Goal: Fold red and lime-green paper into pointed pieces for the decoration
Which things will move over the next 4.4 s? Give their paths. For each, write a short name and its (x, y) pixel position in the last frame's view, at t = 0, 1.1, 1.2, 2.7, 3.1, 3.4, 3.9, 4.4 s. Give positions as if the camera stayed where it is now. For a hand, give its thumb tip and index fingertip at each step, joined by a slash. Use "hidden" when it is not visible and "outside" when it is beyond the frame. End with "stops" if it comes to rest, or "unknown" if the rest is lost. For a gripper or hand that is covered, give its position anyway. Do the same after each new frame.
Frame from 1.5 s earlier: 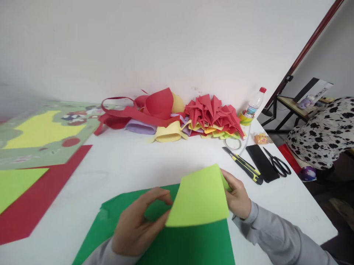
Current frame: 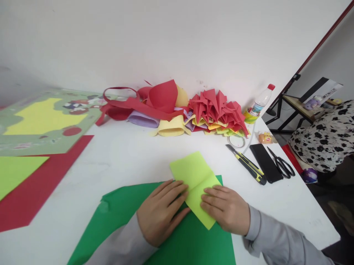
lime-green creased paper: (198, 187) (188, 173) (187, 178) (187, 186) (196, 186) (198, 187) (193, 180) (193, 180)
left hand: (187, 204)/(190, 195) (164, 184)/(170, 182) (170, 182)/(173, 180) unknown
right hand: (209, 210)/(200, 206) (216, 209)/(229, 188) (208, 215)/(207, 197) (208, 209)/(198, 206) (211, 212)/(201, 204) (215, 215)/(202, 206) (207, 183)/(215, 188) (210, 183)/(212, 173)

